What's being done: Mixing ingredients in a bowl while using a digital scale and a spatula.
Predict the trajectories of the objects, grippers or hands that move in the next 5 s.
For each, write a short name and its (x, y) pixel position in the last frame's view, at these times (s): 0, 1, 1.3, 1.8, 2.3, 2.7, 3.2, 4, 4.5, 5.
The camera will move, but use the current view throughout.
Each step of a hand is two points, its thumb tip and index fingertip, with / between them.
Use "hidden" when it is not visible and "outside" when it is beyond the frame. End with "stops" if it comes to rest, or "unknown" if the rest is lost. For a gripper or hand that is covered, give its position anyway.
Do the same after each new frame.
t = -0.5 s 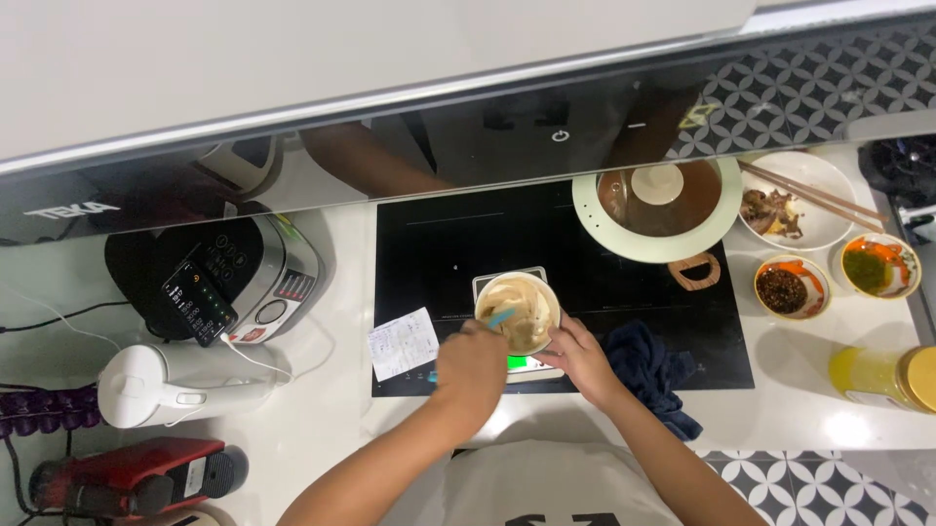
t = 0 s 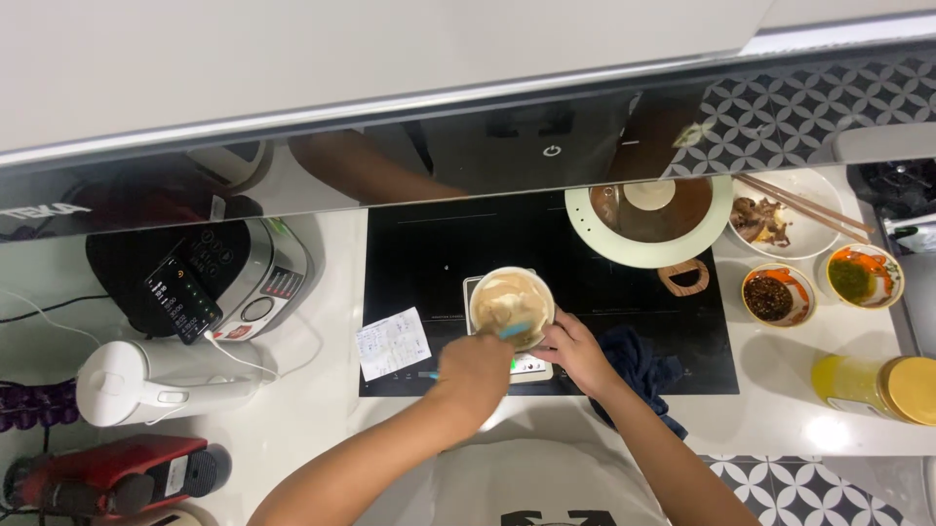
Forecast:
white bowl of beige batter: (512, 308) (512, 316) (509, 319) (539, 322) (567, 359) (560, 358) (568, 344) (557, 334) (558, 336) (570, 333)
blue silicone spatula: (494, 340) (484, 323) (480, 322) (506, 332) (494, 355) (448, 373) (510, 371) (513, 387) (504, 364) (483, 362)
dark blue cloth: (639, 377) (627, 390) (631, 405) stops
left hand: (488, 362)/(493, 357) (464, 351)/(468, 344) (452, 331)/(453, 335) (486, 353)/(490, 356) (504, 364)/(538, 329) (466, 410)/(470, 409) (539, 367)/(547, 374) (501, 422)/(498, 394) (505, 418)/(506, 400) (489, 420)/(493, 406)
right hand: (548, 327)/(536, 311) (613, 361)/(620, 349) (558, 317)/(548, 300) (600, 301)/(550, 292) (643, 326)/(560, 313) (627, 326)/(556, 319) (634, 307)/(562, 306) (622, 301)/(556, 295) (628, 302)/(562, 293) (641, 299)/(571, 288)

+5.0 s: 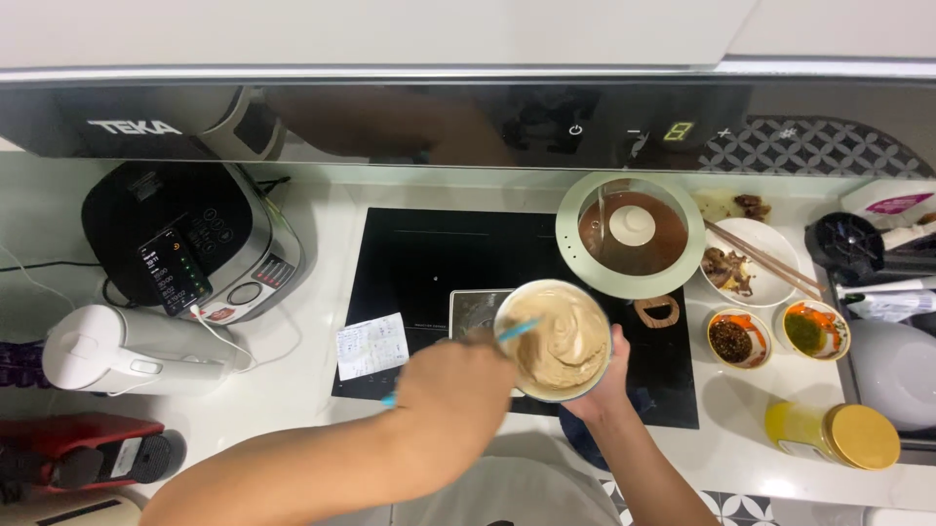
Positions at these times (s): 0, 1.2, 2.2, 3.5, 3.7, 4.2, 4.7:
white bowl of beige batter: (553, 340) (487, 351) (527, 359) (553, 363) (545, 360) (540, 361) (541, 367)
blue silicone spatula: (471, 355) (434, 399) (468, 388) (476, 356) (475, 367) (474, 381) (518, 407)
left hand: (471, 410)/(475, 398) (394, 444)/(404, 423) (439, 406)/(449, 407) (447, 399)/(454, 374) (474, 445)/(477, 427) (478, 439)/(473, 419) (480, 438)/(474, 409)
right hand: (619, 321)/(555, 307) (563, 332)/(504, 323) (587, 323)/(528, 322) (610, 331)/(545, 326) (601, 326)/(534, 324) (598, 322)/(528, 319) (602, 326)/(535, 324)

